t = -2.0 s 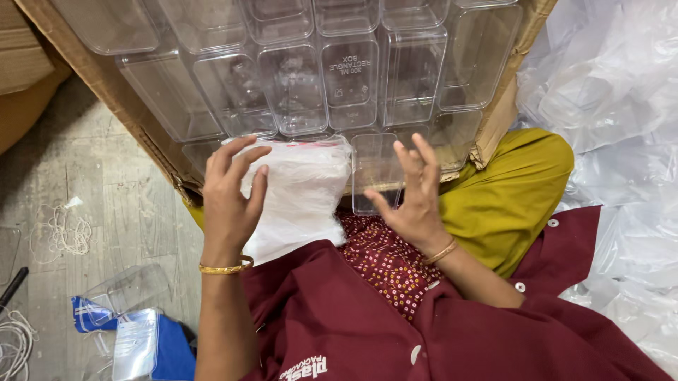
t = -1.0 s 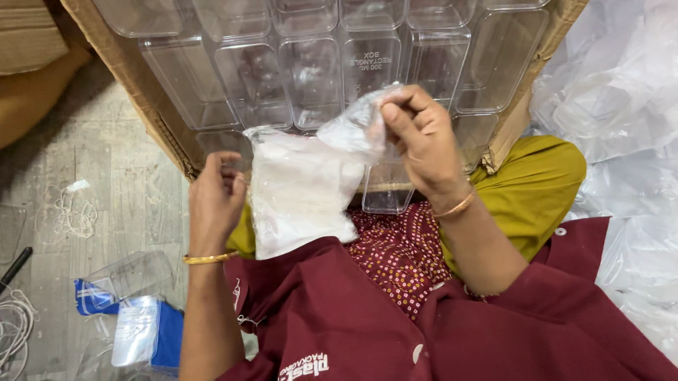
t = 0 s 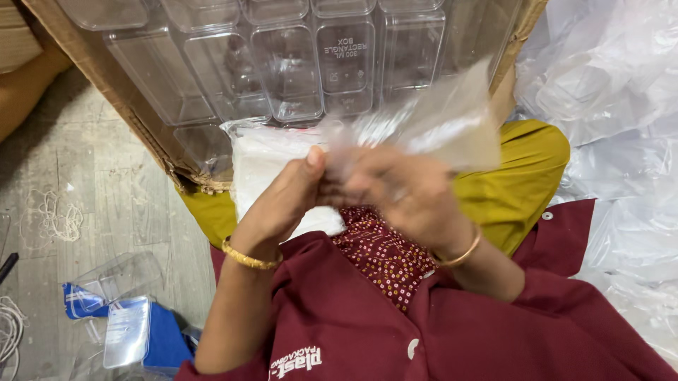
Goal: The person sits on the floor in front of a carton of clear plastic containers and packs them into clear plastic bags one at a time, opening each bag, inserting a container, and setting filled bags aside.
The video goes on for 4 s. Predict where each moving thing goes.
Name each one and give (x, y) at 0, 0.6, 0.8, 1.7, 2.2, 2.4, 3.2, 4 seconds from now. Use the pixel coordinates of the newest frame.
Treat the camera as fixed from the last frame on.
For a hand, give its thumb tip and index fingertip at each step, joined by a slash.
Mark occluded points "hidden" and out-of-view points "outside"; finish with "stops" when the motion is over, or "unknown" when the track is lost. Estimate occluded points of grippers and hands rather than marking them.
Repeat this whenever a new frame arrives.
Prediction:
clear plastic bag: (429, 125) (386, 170) (351, 202) (356, 221) (382, 215) (383, 225) (370, 216) (391, 200)
clear rectangular plastic container: (372, 150) (372, 150) (372, 150) (372, 150) (372, 150) (372, 150) (372, 150) (393, 135)
left hand: (322, 150)/(354, 174) (359, 168)/(360, 168) (345, 170)/(349, 167) (354, 164)/(364, 163) (358, 167)/(368, 170) (341, 166)/(345, 185) (359, 179)/(345, 181) (360, 166)/(368, 159)
right hand: (355, 181)/(357, 174) (315, 278)/(313, 262) (375, 174)/(378, 152) (376, 178)/(376, 170) (382, 170)/(377, 160) (391, 180)/(384, 185) (404, 229)/(398, 227) (439, 160)/(433, 157)

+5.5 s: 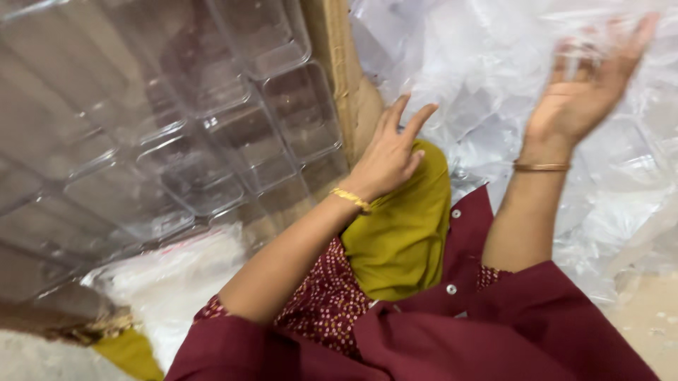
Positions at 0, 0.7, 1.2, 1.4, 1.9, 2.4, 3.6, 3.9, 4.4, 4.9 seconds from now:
cardboard carton of clear containers: (164, 143) (164, 143) (164, 143) (164, 143) (164, 143) (164, 143) (164, 143) (164, 143) (168, 130) (164, 142)
heap of bagged clear containers: (519, 111) (541, 72) (531, 81) (524, 82) (520, 82) (543, 108) (551, 105) stops
left hand: (423, 150)/(436, 98) (415, 69)/(467, 33) (424, 33)/outside (400, 34)/outside (395, 82)/(409, 51) (413, 94)/(413, 91) (384, 117)/(379, 108) (398, 114)/(408, 92) (360, 93)/(367, 94) (370, 94)/(379, 78)
right hand: (617, 56)/(642, 26) (473, 28)/outside (463, 15)/outside (465, 10)/outside outside (406, 116)/(434, 61) (403, 139)/(398, 136) (398, 131)/(398, 118) (371, 155)/(356, 117) (409, 143)/(398, 94)

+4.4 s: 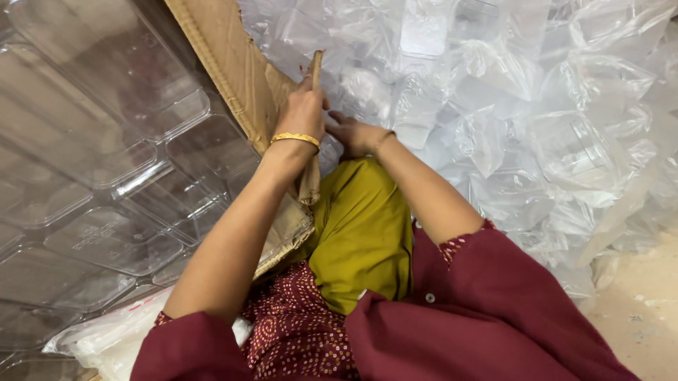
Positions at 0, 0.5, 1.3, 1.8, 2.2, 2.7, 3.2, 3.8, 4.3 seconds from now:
clear plastic bag: hidden hidden hidden (317, 147) (315, 167) (295, 189) (337, 128) (420, 80) (405, 69)
clear rectangular plastic container: hidden hidden hidden (336, 184) (247, 246) (248, 272) stops
cardboard carton of clear containers: (127, 169) (123, 184) (119, 178) (128, 211) stops
left hand: (313, 107)/(322, 107) (323, 107)/(330, 89) (335, 110)/(340, 92) (325, 185)/(280, 115) (249, 258)/(207, 211) (247, 284)/(219, 254) (236, 276)/(214, 253) (238, 283)/(218, 260) (242, 289)/(224, 263)
right hand: (340, 163)/(319, 127) (370, 152)/(350, 104) (391, 127)/(395, 73) (359, 208)/(362, 150) (341, 219)/(328, 205) (315, 249)/(303, 238) (359, 181)/(355, 172) (405, 128)/(409, 106) (396, 114)/(400, 87)

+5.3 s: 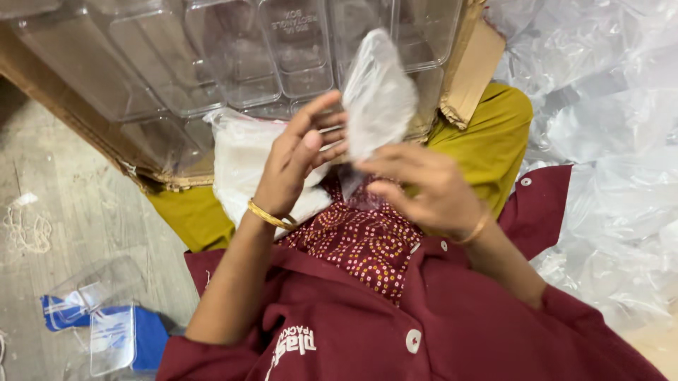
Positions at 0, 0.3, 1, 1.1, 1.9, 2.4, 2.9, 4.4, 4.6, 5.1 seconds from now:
clear plastic bag: (376, 97) (336, 149) (391, 202) (388, 203) (403, 194) (368, 132) (397, 159) hidden hidden hidden
clear rectangular plastic container: (366, 180) hidden hidden hidden (400, 188) (366, 128) (402, 162) hidden hidden hidden
stack of white plastic bags: (254, 169) (254, 169) (254, 169) (254, 169) (254, 169) (254, 169) (254, 169) (283, 178) (284, 175) (273, 171)
left hand: (326, 142)/(336, 97) (343, 137)/(331, 86) (344, 168)/(332, 179) (360, 173)/(344, 177) (360, 146)/(371, 139) (330, 67)/(331, 59) (322, 67)/(328, 62) (215, 155)/(222, 149) (214, 154)/(223, 149) (213, 161)/(220, 156)
right hand: (374, 191)/(365, 168) (321, 250)/(304, 229) (451, 161)/(428, 162) (435, 162)/(426, 159) (425, 141)/(419, 129) (398, 65)/(389, 65) (474, 105)/(441, 123) (319, 156)/(313, 152) (323, 156)/(316, 151) (458, 105)/(458, 94)

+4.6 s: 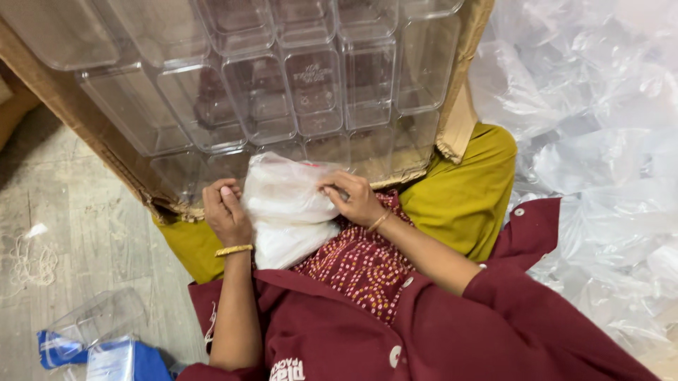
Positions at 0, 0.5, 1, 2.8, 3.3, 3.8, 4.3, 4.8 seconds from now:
heap of bagged clear containers: (593, 153) (593, 153) (593, 153) hidden hidden (629, 157) (629, 157) (608, 152)
left hand: (225, 187)/(232, 182) (223, 194)/(229, 189) (457, 157)/(469, 123) unknown
right hand: (328, 188)/(321, 184) (452, 143)/(451, 133) (558, 141)/(615, 111) unknown

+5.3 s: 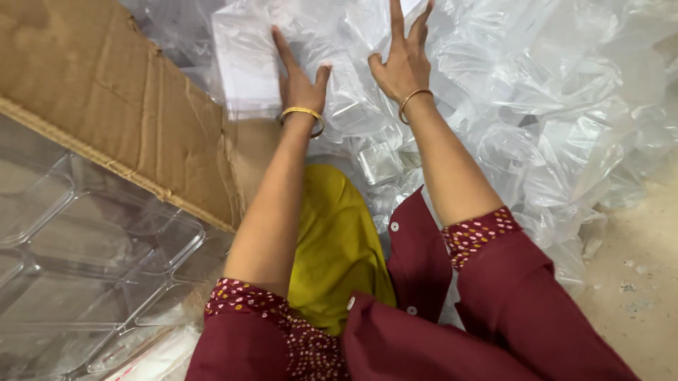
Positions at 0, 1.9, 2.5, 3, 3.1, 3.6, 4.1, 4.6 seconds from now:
cardboard carton of clear containers: (106, 201) (106, 201) (106, 201) outside (19, 309) outside (11, 304) (7, 330)
heap of bagged clear containers: (450, 90) (471, 124) (402, 101) stops
left hand: (330, 63)/(268, 22) (301, 112)/(292, 67) (120, 334)/(117, 319) (146, 332)/(110, 322) (150, 326)/(114, 316) outside outside outside
right hand: (373, 55)/outside (360, 60)/(370, 43) (330, 137)/(331, 112) (282, 141)/(288, 128) (287, 133)/(288, 120) (292, 121)/(293, 131) (290, 130)/(295, 123) (263, 93)/(260, 91)

